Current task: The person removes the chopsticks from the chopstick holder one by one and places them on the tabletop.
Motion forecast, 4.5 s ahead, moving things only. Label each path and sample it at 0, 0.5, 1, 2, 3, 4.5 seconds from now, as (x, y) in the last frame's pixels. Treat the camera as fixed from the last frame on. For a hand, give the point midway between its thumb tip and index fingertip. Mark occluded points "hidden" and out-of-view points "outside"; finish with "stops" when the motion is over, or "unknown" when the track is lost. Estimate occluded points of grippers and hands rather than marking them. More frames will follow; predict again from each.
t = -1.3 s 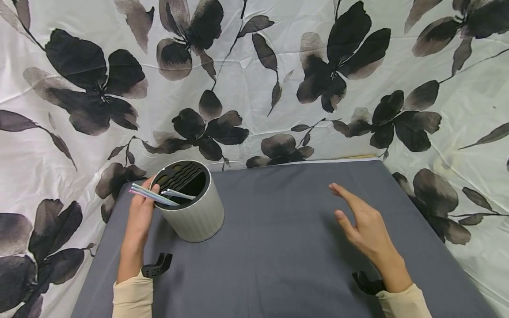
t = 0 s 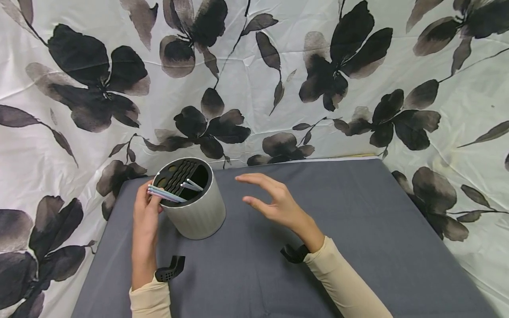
pale green chopstick: (194, 185) (194, 185) (194, 185) (195, 181) (199, 164) (244, 176)
right hand: (246, 191) (219, 191) (206, 190) (202, 185) (201, 164) (247, 153)

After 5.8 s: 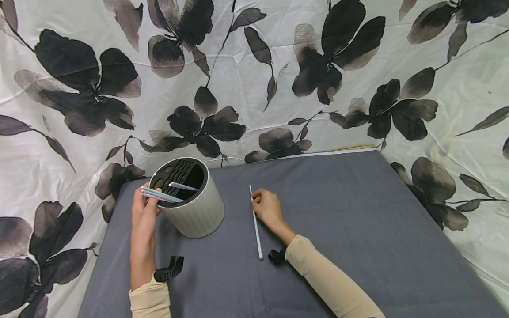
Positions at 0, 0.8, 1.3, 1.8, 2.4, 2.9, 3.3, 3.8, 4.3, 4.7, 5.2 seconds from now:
light blue chopstick: (185, 186) (185, 186) (185, 186) (185, 186) (181, 187) (183, 185) (183, 184) (196, 169) (217, 156) (236, 149) (251, 173)
right hand: (257, 199) (242, 192) (231, 178) (204, 179) (188, 189) (188, 188) (192, 188) (200, 171) (223, 149) (254, 132) (262, 150)

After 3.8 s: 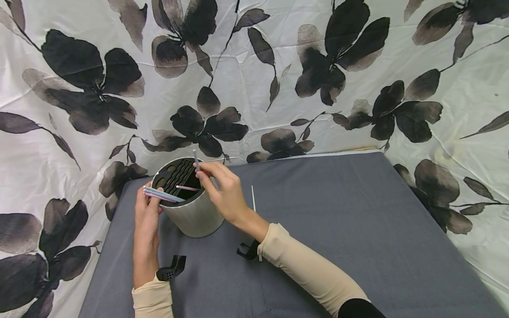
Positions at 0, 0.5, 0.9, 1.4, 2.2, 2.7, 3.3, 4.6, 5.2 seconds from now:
light blue chopstick: (198, 170) (219, 156) (238, 149) (254, 173) (270, 210) (271, 221) stops
right hand: (202, 171) (225, 150) (256, 133) (264, 151) (274, 190) (274, 201) (273, 203) (238, 186) (196, 189)

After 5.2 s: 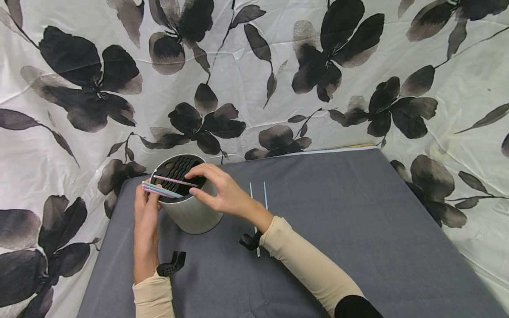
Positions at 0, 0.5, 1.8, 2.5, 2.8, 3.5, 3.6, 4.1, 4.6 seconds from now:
pink chopstick: (176, 181) (173, 180) (186, 164) (227, 142) (232, 150) (256, 180) (260, 184) (276, 202) (284, 213)
right hand: (193, 185) (183, 185) (191, 168) (235, 133) (243, 136) (259, 162) (263, 166) (279, 183) (286, 196)

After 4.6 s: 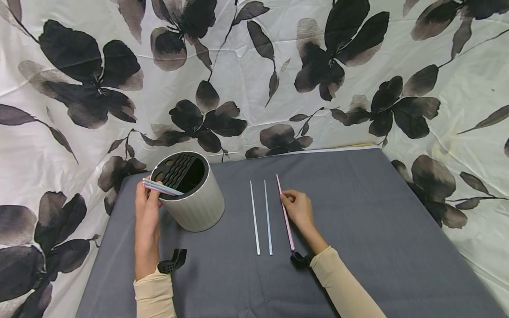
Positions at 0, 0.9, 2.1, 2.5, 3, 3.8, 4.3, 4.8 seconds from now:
pale green chopstick: hidden hidden hidden hidden hidden (158, 184) (165, 181) (181, 168)
right hand: (287, 195) (287, 201) (261, 181) (237, 173) (192, 176) (166, 188) (169, 184) (181, 164)

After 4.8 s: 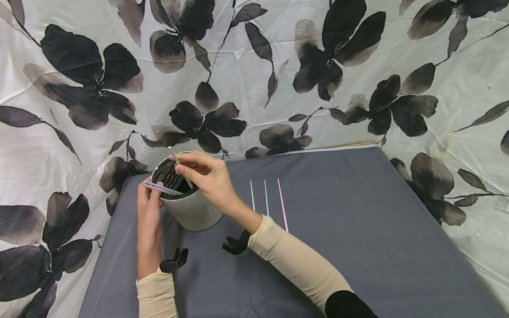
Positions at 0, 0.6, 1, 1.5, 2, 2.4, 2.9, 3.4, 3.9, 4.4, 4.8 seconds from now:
pale green chopstick: (181, 169) (200, 154) (222, 153) (243, 164) (265, 174) (279, 189) (288, 207) (293, 217) (295, 218) (295, 218) (296, 225)
right hand: (181, 164) (209, 132) (234, 121) (253, 132) (271, 147) (285, 161) (293, 177) (296, 188) (298, 190) (299, 189) (292, 181)

